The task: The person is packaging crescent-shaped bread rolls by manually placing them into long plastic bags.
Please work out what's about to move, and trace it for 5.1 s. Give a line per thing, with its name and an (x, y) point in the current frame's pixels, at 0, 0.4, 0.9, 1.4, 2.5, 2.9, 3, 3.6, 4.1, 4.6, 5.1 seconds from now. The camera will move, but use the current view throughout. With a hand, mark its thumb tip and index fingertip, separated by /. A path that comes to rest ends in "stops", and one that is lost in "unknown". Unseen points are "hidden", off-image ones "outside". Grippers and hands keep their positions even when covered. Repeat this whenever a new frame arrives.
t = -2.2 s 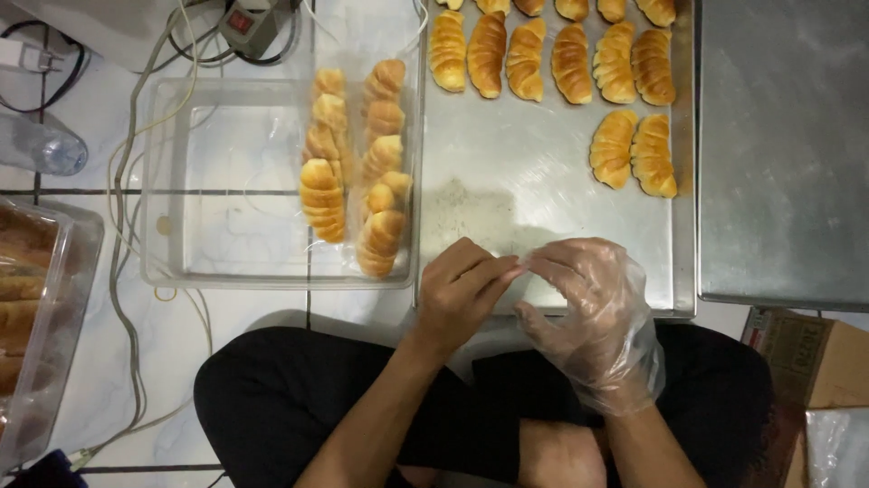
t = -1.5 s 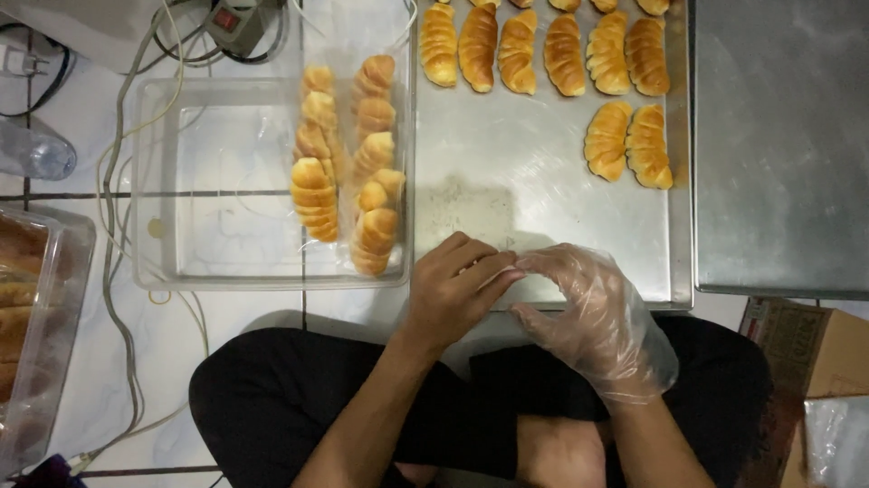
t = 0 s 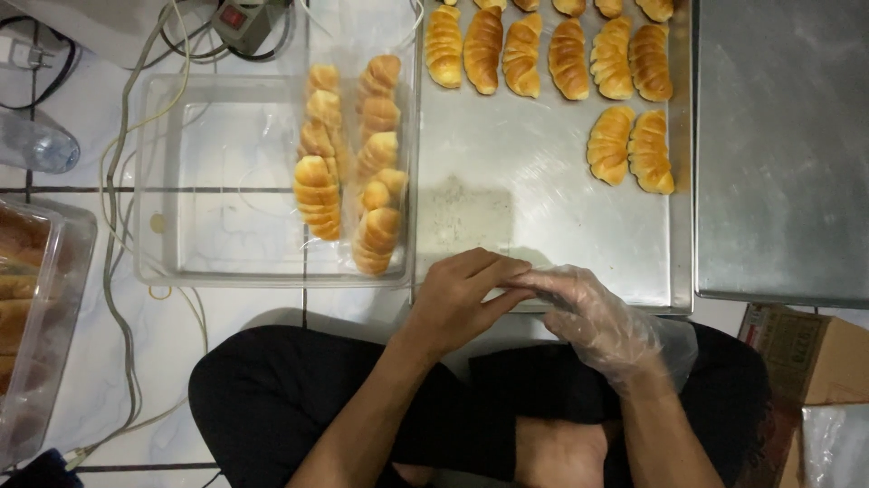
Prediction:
clear plastic bag: (521, 298) (513, 298) (516, 305) (517, 306) (497, 235) (496, 249) (496, 249) (500, 243) (497, 240) (517, 282) (534, 299)
left hand: (530, 287)/(530, 265) (518, 298)/(517, 259) (518, 298)/(514, 278) (518, 298)/(518, 279) (471, 233)/(434, 189) (447, 221)/(455, 222) (445, 219)/(452, 223) (442, 215)/(451, 221) (441, 212)/(450, 218) (539, 291)/(559, 248) (541, 278)/(567, 240)
right hand: (538, 316)/(524, 271) (536, 316)/(497, 272) (520, 328)/(497, 286) (522, 336)/(487, 299) (707, 242)/(577, 220) (693, 249)/(561, 229) (692, 250)/(560, 228) (685, 246)/(554, 221) (679, 250)/(551, 220) (680, 246)/(549, 221) (628, 263)/(543, 272)

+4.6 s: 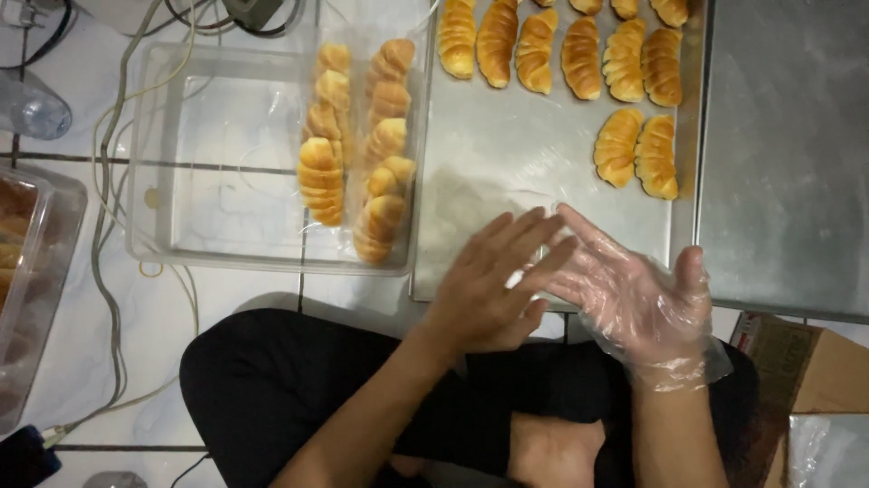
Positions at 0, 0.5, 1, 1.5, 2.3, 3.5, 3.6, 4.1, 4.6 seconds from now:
clear plastic bag: (523, 275) (538, 293) (537, 297) (522, 289) (517, 283) (513, 277) (512, 278) (516, 268) (518, 267)
left hand: (543, 286)/(568, 242) (548, 273)/(576, 235) (544, 293)/(549, 261) (542, 287)/(550, 263) (534, 282)/(547, 236) (548, 280)/(534, 244) (547, 283)/(531, 248) (535, 268)/(525, 241) (528, 267)/(522, 239)
right hand: (694, 246)/(559, 215) (634, 262)/(548, 267) (586, 313)/(526, 280) (520, 364)/(520, 268) (512, 342)/(513, 256) (529, 307)/(513, 287) (524, 307)/(514, 278) (519, 312)/(514, 288) (610, 292)/(618, 255)

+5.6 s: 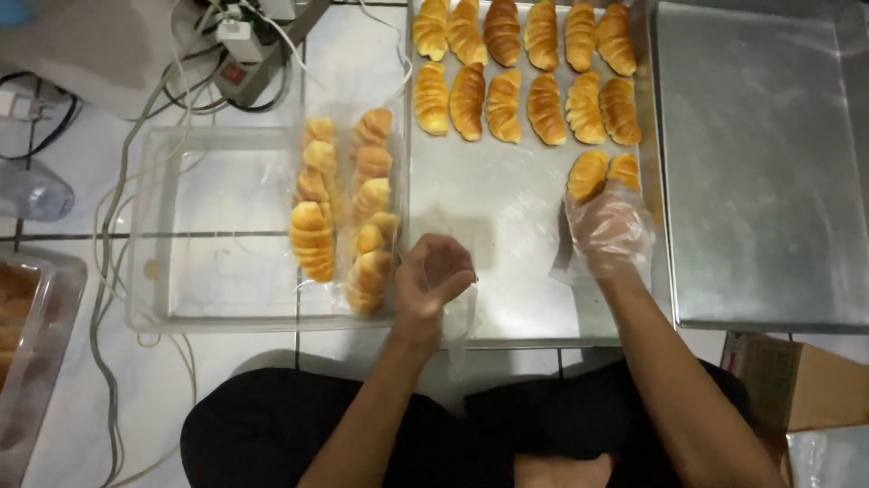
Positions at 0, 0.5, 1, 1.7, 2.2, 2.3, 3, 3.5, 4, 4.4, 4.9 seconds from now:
clear plastic bag: (456, 301) (461, 300) (458, 301) (455, 301) (446, 297) (447, 299) (445, 290) stops
crescent bread roll: (587, 182) (588, 179) (587, 178) (577, 174) (562, 191) (554, 200) (517, 241) (512, 248) (505, 253) stops
left hand: (477, 271)/(463, 252) (481, 271)/(469, 253) (477, 267)/(470, 253) (475, 265)/(464, 249) (466, 262)/(456, 249) (465, 261)/(455, 249) (450, 261)/(445, 245) (447, 261)/(445, 247) (449, 266)/(442, 254) (444, 261)/(444, 247) (444, 262)/(443, 247)
right hand: (573, 201)/(602, 185) (563, 185)/(602, 185) (567, 182)/(598, 193) (563, 179)/(591, 175) (554, 195)/(573, 191) (546, 204)/(564, 197) (521, 254)/(525, 231) (513, 276)/(517, 247) (512, 269)/(515, 241) stops

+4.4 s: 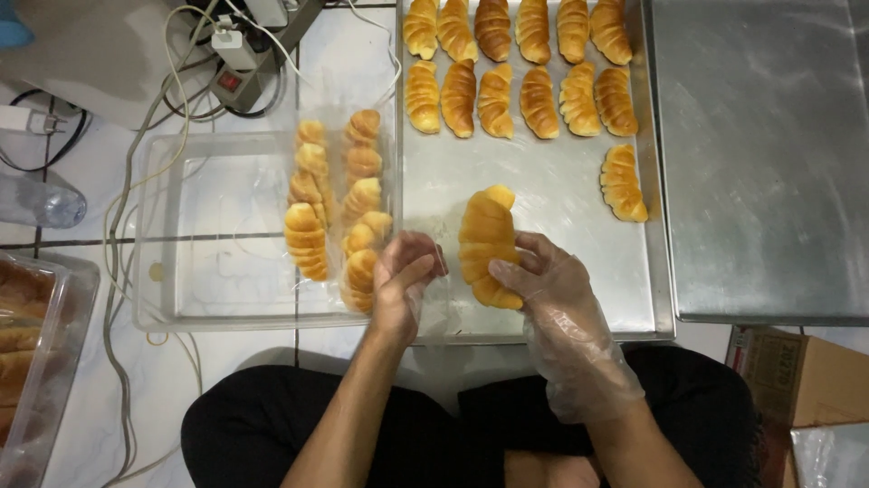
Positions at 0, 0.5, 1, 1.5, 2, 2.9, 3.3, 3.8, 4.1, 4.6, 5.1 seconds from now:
crescent bread roll: (489, 247) (490, 247) (484, 250) (502, 260) (484, 268) (487, 265) (489, 265) (489, 264) (490, 265) (485, 263) (492, 276)
right hand: (491, 263)/(501, 232) (489, 264)/(500, 231) (502, 293)/(474, 238) (508, 265)/(457, 251) (507, 242)/(450, 244) (514, 240)/(461, 249) (519, 239)/(466, 245) (517, 239)/(468, 246) (489, 257)/(465, 252) (462, 284)/(456, 244) (468, 304)/(460, 261)

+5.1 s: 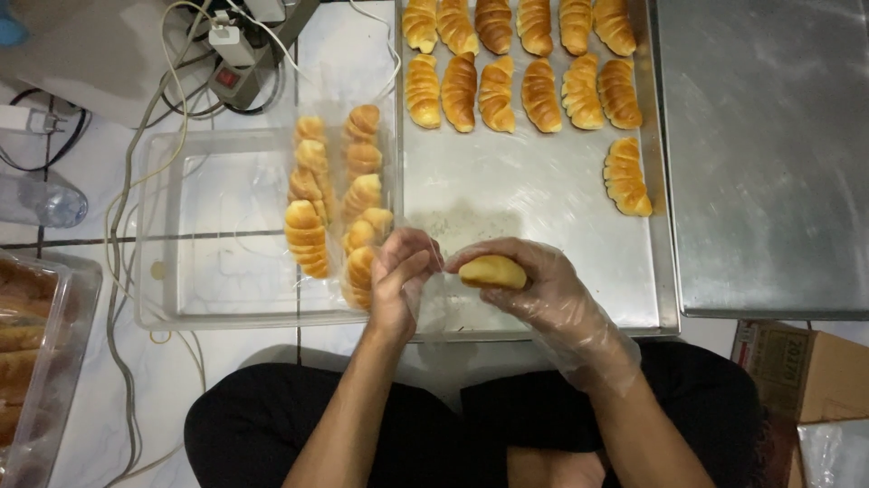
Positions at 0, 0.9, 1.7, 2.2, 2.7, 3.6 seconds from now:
right hand: (469, 301)/(461, 258) (467, 301)/(460, 254) (464, 282)/(462, 229) (492, 265)/(478, 211) (503, 254)/(473, 220) (501, 254)/(484, 226)

